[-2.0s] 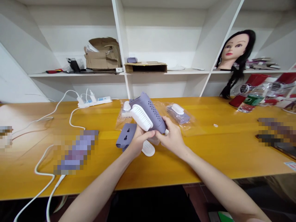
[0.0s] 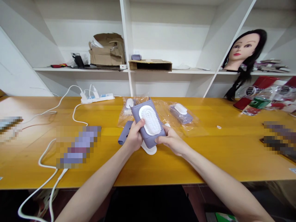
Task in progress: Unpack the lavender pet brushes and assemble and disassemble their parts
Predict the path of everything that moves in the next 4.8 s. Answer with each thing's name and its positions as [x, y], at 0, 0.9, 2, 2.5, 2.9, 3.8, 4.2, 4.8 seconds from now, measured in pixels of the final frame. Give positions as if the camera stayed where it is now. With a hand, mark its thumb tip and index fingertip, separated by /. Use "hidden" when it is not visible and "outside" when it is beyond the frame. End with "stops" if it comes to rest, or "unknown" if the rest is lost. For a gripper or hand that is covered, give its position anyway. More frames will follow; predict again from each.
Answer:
lavender pet brush with white oval bristle pad: [148, 123] [156, 114] [172, 123] [169, 127] [171, 126] [151, 117] [154, 119] [154, 118]
left hand: [145, 116]/[149, 111] [159, 130]/[150, 111] [171, 146]/[165, 123] [170, 150]/[168, 134] [171, 147]/[167, 131] [155, 127]/[151, 115] stops
right hand: [155, 141]/[153, 130] [163, 120]/[156, 118] [185, 110]/[166, 109] [184, 115]/[163, 115] [184, 113]/[165, 112] [157, 134]/[158, 128] [156, 138]/[154, 129] [155, 140]/[153, 132]

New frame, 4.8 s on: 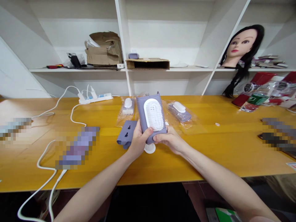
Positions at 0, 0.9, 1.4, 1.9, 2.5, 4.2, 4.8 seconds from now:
lavender pet brush with white oval bristle pad: [152, 117] [142, 124] [141, 124] [143, 127] [154, 121] [156, 114] [157, 115]
left hand: [153, 126]/[149, 116] [133, 117]/[149, 115] [131, 113]/[148, 113] [138, 115]/[149, 116] [145, 119]/[149, 114] unknown
right hand: [153, 138]/[152, 130] [152, 141]/[156, 142] [154, 138]/[153, 138] [155, 141]/[160, 127] [156, 140]/[156, 131] [160, 126]/[158, 124] [167, 123]/[160, 118]

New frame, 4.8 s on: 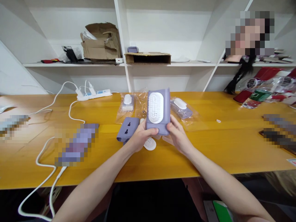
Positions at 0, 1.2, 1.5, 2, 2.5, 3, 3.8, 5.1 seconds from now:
lavender pet brush with white oval bristle pad: [158, 112] [184, 127] [175, 128] [154, 112] [154, 112] [152, 111] [155, 111] [145, 114]
left hand: [161, 131]/[159, 119] [175, 145]/[170, 136] [173, 151]/[171, 131] [158, 128]/[154, 117] [155, 123]/[153, 113] [153, 124]/[152, 113] [153, 127]/[151, 111] [156, 119]/[153, 116]
right hand: [168, 121]/[161, 115] [209, 109]/[178, 102] [194, 106]/[165, 105] [169, 113]/[159, 108] [155, 130]/[154, 119] [155, 129]/[156, 122] [153, 132]/[156, 130] [152, 127]/[159, 127]

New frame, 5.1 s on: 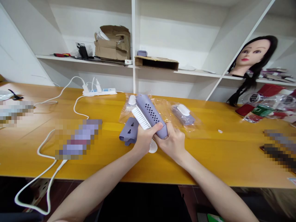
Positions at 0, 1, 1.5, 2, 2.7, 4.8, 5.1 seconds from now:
lavender pet brush with white oval bristle pad: [150, 116] [150, 117] [148, 112] [158, 119] [164, 111] [159, 115] [160, 115]
left hand: [162, 123]/[159, 119] [149, 122]/[161, 114] [145, 118]/[153, 115] [153, 129]/[160, 124] [160, 124]/[153, 108] [159, 133]/[156, 112] [164, 135]/[160, 123]
right hand: [155, 130]/[163, 131] [157, 136]/[162, 130] [163, 128]/[160, 127] [160, 142]/[155, 131] [162, 126]/[167, 123] unknown

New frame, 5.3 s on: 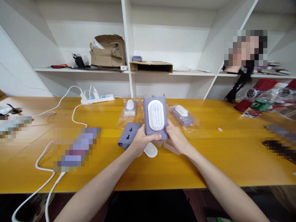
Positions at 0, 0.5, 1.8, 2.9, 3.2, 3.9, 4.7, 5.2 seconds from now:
lavender pet brush with white oval bristle pad: [155, 118] [175, 130] [168, 125] [175, 124] [173, 126] [172, 126] [163, 122] [169, 127]
left hand: [163, 137]/[158, 126] [174, 150]/[171, 138] [171, 145]/[167, 135] [169, 145]/[165, 131] [167, 145]/[165, 134] [165, 146]/[164, 135] [169, 145]/[165, 134] [173, 151]/[169, 142]
right hand: [166, 124]/[159, 117] [188, 110]/[167, 113] [182, 106]/[158, 109] [192, 105]/[167, 104] [189, 108]/[166, 107] [187, 109]/[163, 108] [181, 110]/[159, 110] [182, 112]/[157, 114]

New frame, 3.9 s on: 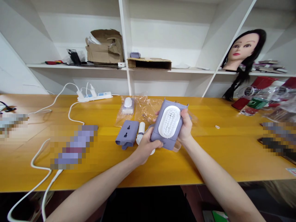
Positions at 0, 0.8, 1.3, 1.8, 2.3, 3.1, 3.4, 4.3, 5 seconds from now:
lavender pet brush with white oval bristle pad: [169, 124] [161, 120] [167, 125] [167, 122] [168, 122] [168, 120] [169, 123] [167, 118] [168, 120]
left hand: [163, 143]/[162, 132] [167, 142]/[163, 131] [171, 149]/[167, 139] [169, 139]/[163, 128] [170, 143]/[167, 133] [169, 141]/[166, 133] [170, 144]/[169, 134] [170, 145]/[153, 119] [167, 141]/[154, 122]
right hand: [184, 106]/[161, 106] [179, 107]/[156, 108] [180, 109]/[154, 112] [182, 107]/[158, 109] [185, 105]/[157, 108] [185, 104]/[159, 108] [186, 106]/[157, 107] [172, 114]/[163, 107] [170, 114]/[166, 113]

